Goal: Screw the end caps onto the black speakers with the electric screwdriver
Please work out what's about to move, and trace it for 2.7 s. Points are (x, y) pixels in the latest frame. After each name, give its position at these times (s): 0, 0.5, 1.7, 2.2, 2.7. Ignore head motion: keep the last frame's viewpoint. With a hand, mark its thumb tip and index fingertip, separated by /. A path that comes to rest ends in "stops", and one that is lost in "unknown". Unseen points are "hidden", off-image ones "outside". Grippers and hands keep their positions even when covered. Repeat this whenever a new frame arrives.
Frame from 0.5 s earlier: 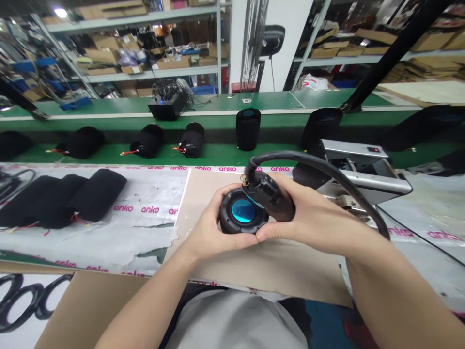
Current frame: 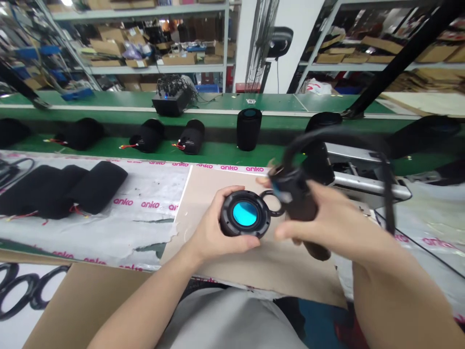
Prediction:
black cylindrical speaker with blue end cap: (245, 215) (245, 217) (324, 236) (319, 235) (319, 236)
black electric screwdriver: (299, 204) hidden outside outside hidden
left hand: (263, 244)/(243, 189) (256, 242)/(246, 191) (341, 270)/(320, 207) (341, 271)/(315, 205) (340, 272)/(317, 206)

